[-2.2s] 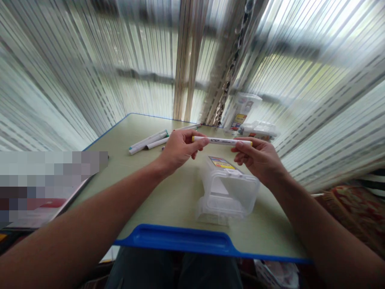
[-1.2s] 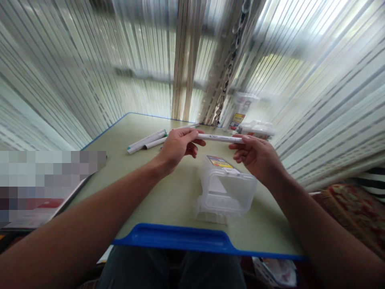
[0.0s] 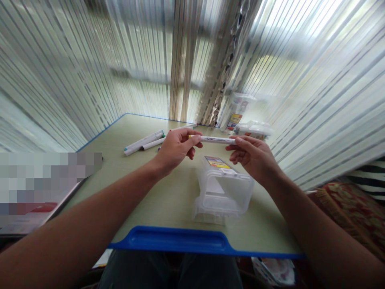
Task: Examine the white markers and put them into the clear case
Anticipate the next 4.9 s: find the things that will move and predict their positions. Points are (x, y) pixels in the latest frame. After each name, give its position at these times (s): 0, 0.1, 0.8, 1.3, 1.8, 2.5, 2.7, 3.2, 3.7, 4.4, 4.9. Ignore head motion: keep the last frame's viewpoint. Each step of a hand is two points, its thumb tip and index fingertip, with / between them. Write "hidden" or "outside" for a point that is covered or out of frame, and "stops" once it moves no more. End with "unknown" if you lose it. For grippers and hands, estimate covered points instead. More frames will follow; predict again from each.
left hand: (203, 138)/(205, 138) (206, 140)/(205, 139) (205, 137)/(206, 134) (217, 140)/(214, 133) (221, 143)/(221, 130) (221, 144)/(222, 132) (222, 143)/(221, 133) (206, 143)/(206, 139) (207, 145)/(200, 141) (206, 145)/(200, 142) (214, 143)/(209, 138)
right hand: (234, 138)/(231, 139) (231, 142)/(230, 141) (234, 139)/(230, 137) (237, 137)/(233, 135) (234, 138)/(228, 137) (233, 140)/(226, 138) (233, 140)/(226, 138) (242, 134)/(240, 135) (234, 147)/(236, 140) (237, 144)/(237, 139) (236, 141)/(233, 139)

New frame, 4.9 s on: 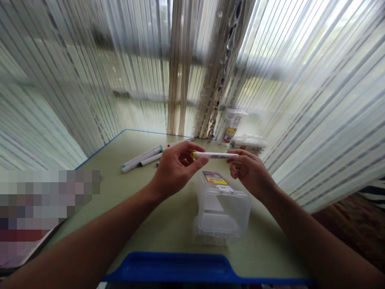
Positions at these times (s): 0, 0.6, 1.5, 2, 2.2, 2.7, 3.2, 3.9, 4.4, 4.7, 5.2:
left hand: (211, 160)/(205, 154) (211, 161)/(210, 155) (212, 163)/(211, 157) (211, 164)/(210, 156) (207, 161)/(207, 156) (204, 163)/(201, 160) (203, 162)/(201, 160) (203, 163)/(202, 161) (205, 160)/(202, 158) (205, 154)/(202, 155) (201, 149)/(202, 153)
right hand: (232, 156)/(229, 153) (232, 158)/(229, 154) (233, 158)/(230, 154) (233, 158)/(229, 154) (233, 157)/(231, 154) (230, 164)/(235, 157) (231, 163)/(235, 157) (231, 161)/(235, 156) (235, 156)/(239, 155) (239, 153)/(239, 154) (234, 152)/(232, 155)

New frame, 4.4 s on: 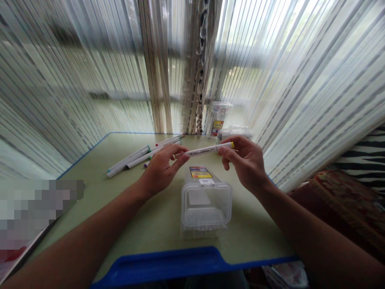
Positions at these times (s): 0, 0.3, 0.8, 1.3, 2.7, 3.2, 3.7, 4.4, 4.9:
white marker with yellow ends: (206, 149) (205, 148) (202, 148) (202, 147) (201, 153) (255, 184) (227, 204) (193, 227) (192, 220)
left hand: (191, 157)/(189, 155) (189, 151)/(188, 152) (184, 146)/(187, 150) (183, 147)/(186, 146) (177, 147)/(181, 143) (163, 143)/(174, 142) (181, 157)/(191, 157) (186, 163)/(199, 165) (188, 164)/(199, 166)
right hand: (218, 149)/(223, 148) (223, 146)/(224, 148) (218, 146)/(217, 149) (219, 145)/(217, 149) (237, 171)/(223, 163) (314, 215)/(330, 196) unknown

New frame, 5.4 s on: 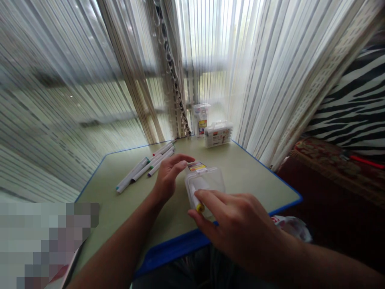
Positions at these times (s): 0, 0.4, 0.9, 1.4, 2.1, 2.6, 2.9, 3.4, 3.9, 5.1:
white marker with purple ends: (158, 165) (158, 165) (158, 165) (158, 165) (158, 165) (158, 165) (158, 165) (158, 165) (158, 165) (186, 136)
left hand: (186, 163)/(196, 162) (187, 163)/(195, 163) (188, 164)/(196, 164) (188, 164)/(196, 164) (178, 159)/(187, 159) (161, 178)/(159, 184) (135, 199)/(126, 206) (141, 196)/(130, 201) (151, 150)/(153, 152) (173, 148)/(174, 146)
right hand: (194, 210)/(196, 205) (193, 211)/(193, 197) (194, 210)/(192, 194) (194, 214)/(192, 195) (231, 177)/(224, 175) (204, 140)/(204, 147) (205, 145)/(206, 150) (205, 147)/(205, 151) (206, 145)/(206, 151) (197, 128)/(196, 135)

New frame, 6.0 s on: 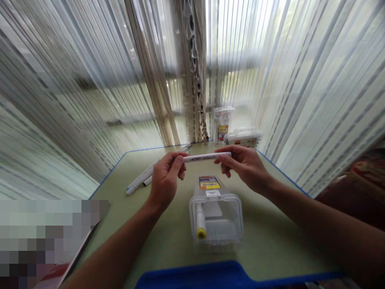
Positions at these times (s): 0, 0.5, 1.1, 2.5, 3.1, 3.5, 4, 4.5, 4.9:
left hand: (185, 157)/(188, 157) (190, 160)/(189, 157) (189, 161)/(191, 158) (194, 163)/(192, 160) (195, 161)/(195, 161) (191, 161)/(194, 157) (193, 163)/(193, 158) (186, 158)/(190, 155) (180, 156)/(189, 154)
right hand: (217, 156)/(216, 155) (220, 153)/(217, 153) (220, 155)/(217, 154) (218, 160)/(217, 159) (218, 156)/(217, 157) (218, 158)/(218, 154) (218, 158)/(217, 155) (221, 153)/(217, 151) (226, 149)/(218, 148)

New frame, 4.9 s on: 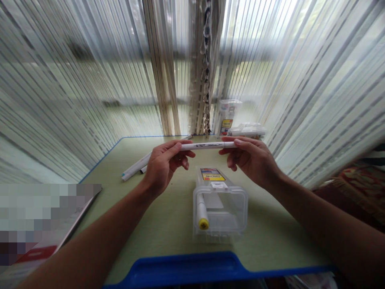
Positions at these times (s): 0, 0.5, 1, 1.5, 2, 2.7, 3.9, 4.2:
left hand: (184, 144)/(192, 143) (180, 143)/(191, 142) (190, 147)/(193, 144) (202, 155)/(195, 151) (196, 150)/(195, 147) (187, 143)/(193, 144) (198, 152)/(195, 151) (200, 154)/(195, 153)
right hand: (233, 141)/(223, 140) (236, 139)/(224, 139) (232, 140)/(224, 141) (221, 152)/(221, 150) (226, 146)/(222, 146) (235, 139)/(223, 140) (224, 147)/(222, 147) (222, 151)/(222, 150)

